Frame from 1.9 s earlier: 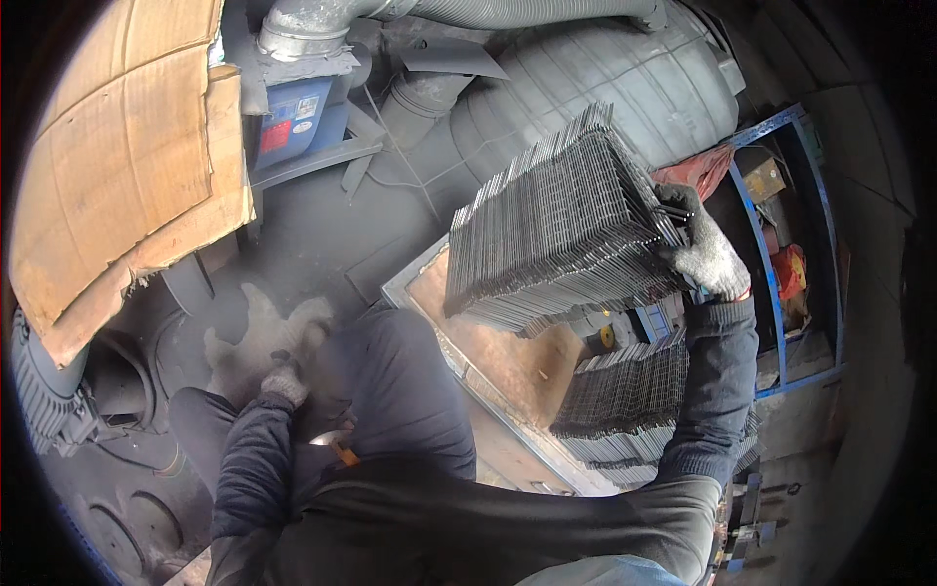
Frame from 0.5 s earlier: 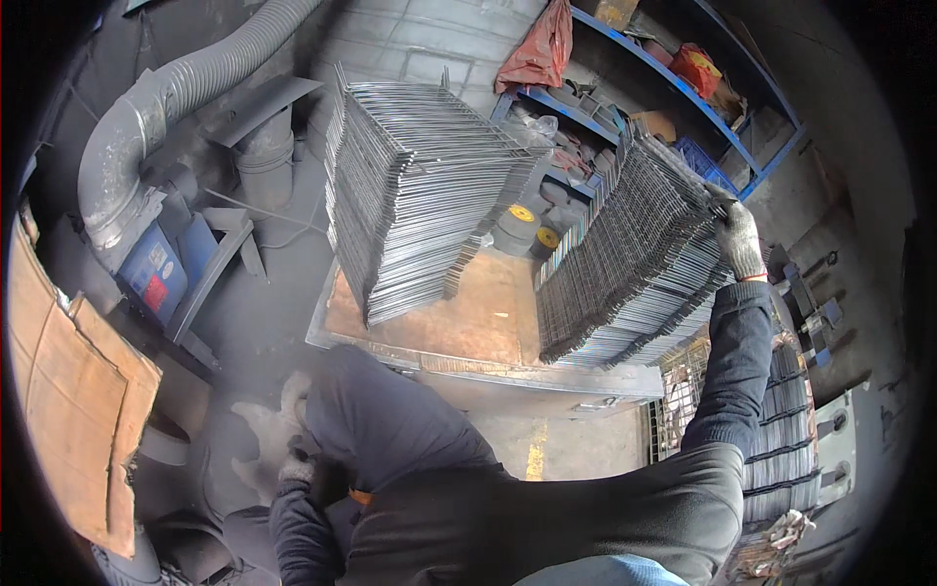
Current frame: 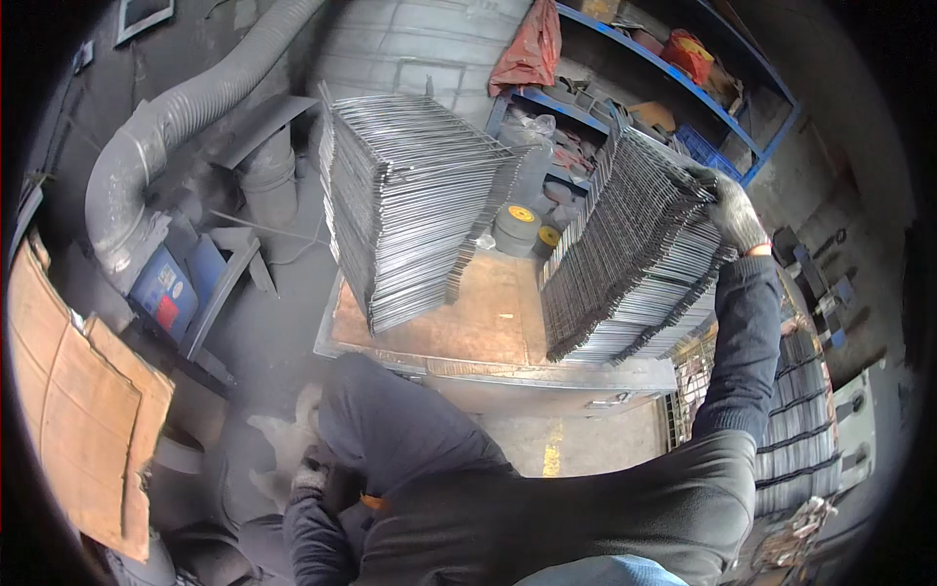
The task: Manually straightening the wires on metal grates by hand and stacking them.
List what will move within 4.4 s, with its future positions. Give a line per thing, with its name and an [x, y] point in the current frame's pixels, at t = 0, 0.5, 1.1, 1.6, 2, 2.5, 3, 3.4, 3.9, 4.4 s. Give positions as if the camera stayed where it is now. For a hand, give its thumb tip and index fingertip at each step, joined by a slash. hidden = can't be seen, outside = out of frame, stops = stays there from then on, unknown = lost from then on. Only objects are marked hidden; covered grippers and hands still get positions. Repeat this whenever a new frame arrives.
left hand: [327, 463]/[315, 455] [325, 463]/[312, 455] [326, 464]/[314, 463] [323, 464]/[312, 463] [328, 462]/[316, 449] [328, 461]/[315, 456] [329, 456]/[318, 454] [384, 359]/[379, 350] [696, 173]/[667, 140] [704, 196]/[679, 167]
right hand: [707, 201]/[693, 167] [711, 216]/[702, 169] [711, 162]/[710, 154] [689, 170]/[693, 159] [704, 183]/[709, 175] [701, 177]/[705, 177] [717, 192]/[718, 184] [784, 205]/[787, 195] [729, 187]/[729, 182] [732, 204]/[731, 198]

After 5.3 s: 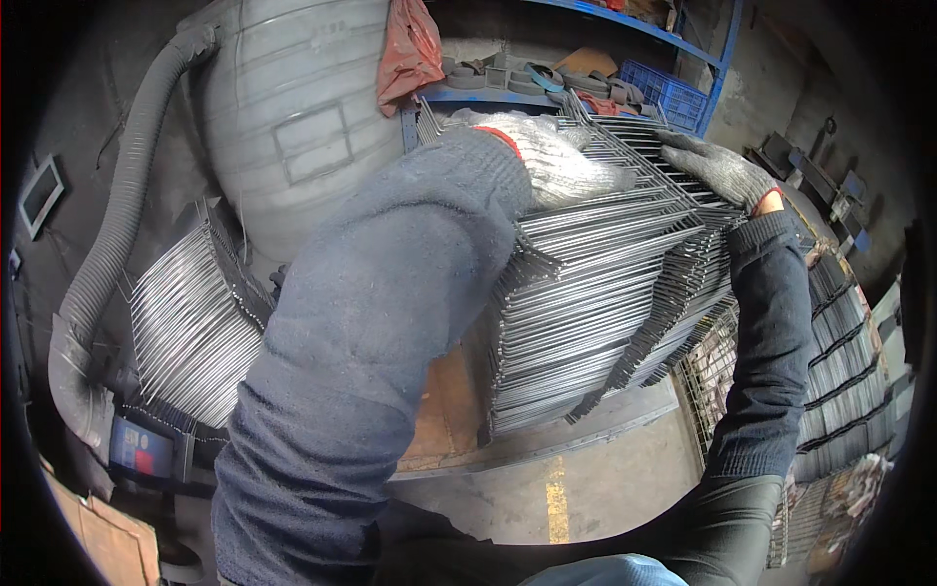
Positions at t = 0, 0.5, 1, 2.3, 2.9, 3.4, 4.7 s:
metal wire grate: [578, 176] [588, 177] [590, 169] [554, 127] [554, 151] [584, 182] [584, 183]
left hand: [625, 186]/[573, 130] [621, 189]/[574, 131] [624, 183]/[562, 124] [566, 84]/[542, 94] [546, 110]/[563, 115] [626, 189]/[569, 148] [630, 185]/[589, 158]

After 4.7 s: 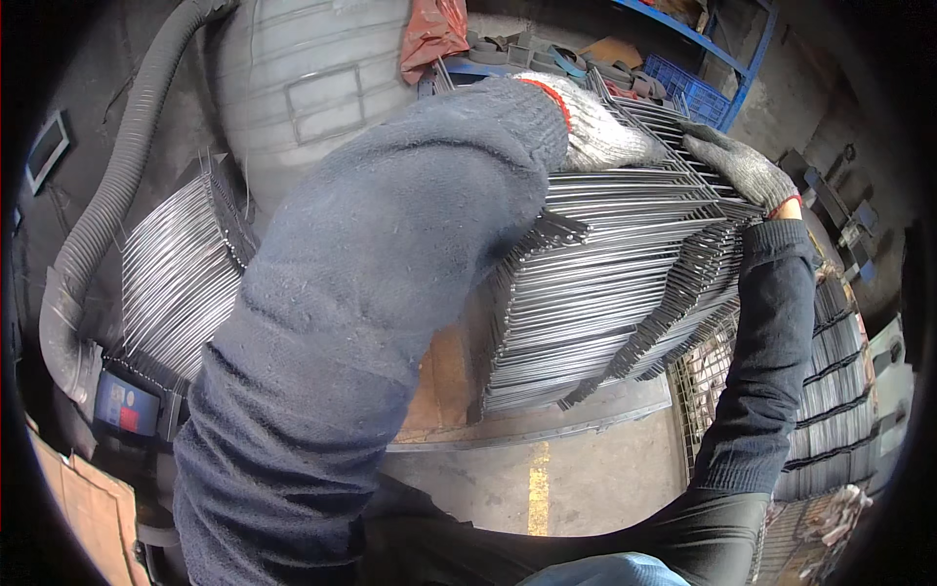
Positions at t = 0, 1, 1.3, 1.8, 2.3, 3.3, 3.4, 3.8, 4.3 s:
metal wire grate: [603, 161] [516, 137] stops
left hand: [653, 167]/[611, 136] [246, 385]/[179, 352] [140, 333]/[117, 308] [156, 329]/[133, 302] [129, 328]/[124, 310] [125, 326]/[109, 304] [123, 321]/[107, 299] [131, 322]/[110, 300] [163, 364]/[120, 337]
right hand: [689, 139]/[687, 131] [787, 119]/[790, 111] [490, 460]/[504, 419] [239, 236]/[263, 200] [243, 221]/[255, 206] [240, 219]/[253, 206] [245, 217]/[260, 202] [238, 223]/[255, 199] [246, 260]/[275, 221]

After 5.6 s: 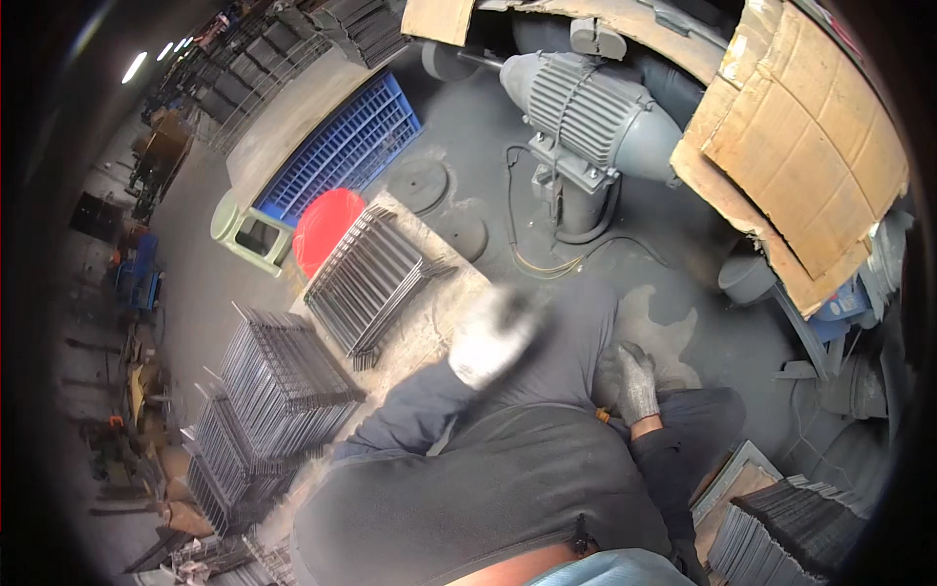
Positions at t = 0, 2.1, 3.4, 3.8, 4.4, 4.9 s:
metal wire grate: [366, 278] [747, 348] [720, 325] [693, 301] [702, 300] [784, 396]
left hand: [531, 316]/[520, 288] [693, 312]/[686, 304] [681, 316]/[672, 317] [655, 285]/[655, 290] [663, 277]/[663, 286] [725, 400]/[741, 378]
right hand: [621, 349]/[616, 342] [737, 379]/[735, 377] [737, 370]/[737, 364] [718, 346]/[716, 338] [727, 343]/[724, 332] [746, 429]/[779, 418]

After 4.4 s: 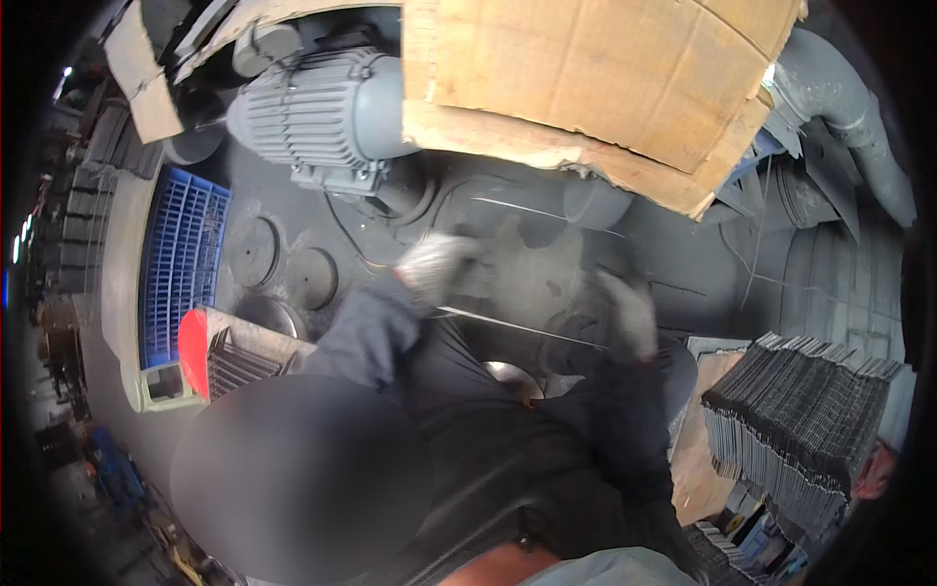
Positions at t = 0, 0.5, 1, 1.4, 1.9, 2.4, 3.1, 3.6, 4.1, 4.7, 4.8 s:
metal wire grate: [536, 274] [658, 347] [591, 305] [592, 293] [613, 303] [610, 306] [515, 278] [550, 308] [656, 347] [549, 215] [545, 215]
left hand: [493, 243]/[501, 249] [617, 379]/[628, 348] [535, 287]/[491, 241] [560, 265]/[522, 207] [563, 273]/[556, 271] [564, 278]/[551, 285] [466, 256]/[474, 255] [488, 314]/[482, 298] [585, 365]/[571, 356] [571, 307]/[619, 323] [570, 303]/[617, 319]
right hand: [606, 276]/[600, 259] [668, 376]/[706, 349] [658, 344]/[675, 329] [646, 303]/[644, 288] [655, 291]/[652, 284] [658, 294]/[653, 282] [583, 267]/[577, 255] [630, 342]/[633, 321] [731, 444]/[780, 436] [617, 368]/[634, 351] [617, 369]/[633, 352]

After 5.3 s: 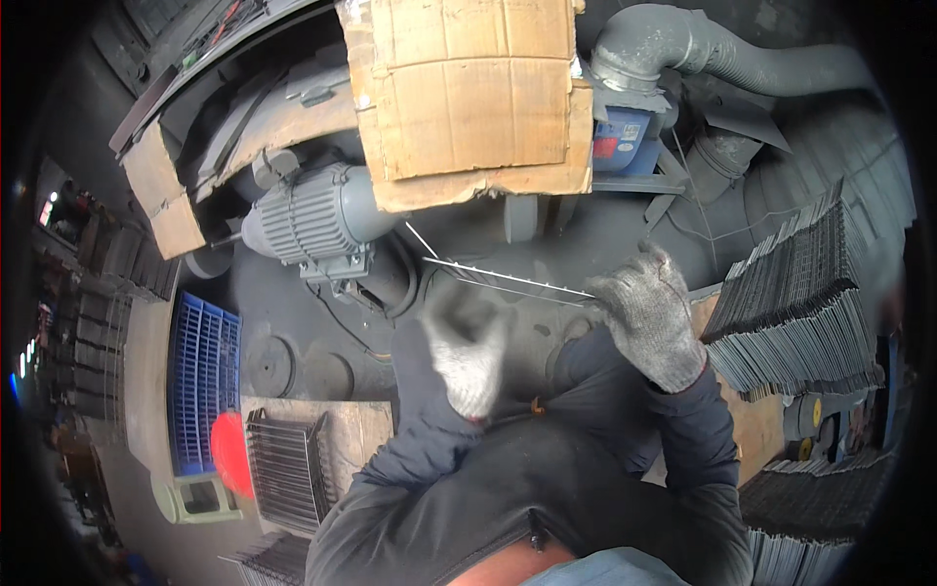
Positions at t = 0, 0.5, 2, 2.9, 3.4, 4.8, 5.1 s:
metal wire grate: [515, 284] [520, 296] [855, 262] [866, 297] stops
left hand: [504, 308]/[460, 290] [487, 302]/[452, 295] [498, 339]/[496, 342] [489, 328]/[498, 336] [501, 332]/[503, 336] [515, 336]/[513, 337] [512, 338]/[512, 341]
right hand: [606, 305]/[592, 283] [607, 295]/[616, 250] [855, 306]/[870, 285] [715, 242]/[731, 259] [731, 245]/[752, 262] [754, 263]/[765, 288] [763, 284]/[774, 307]

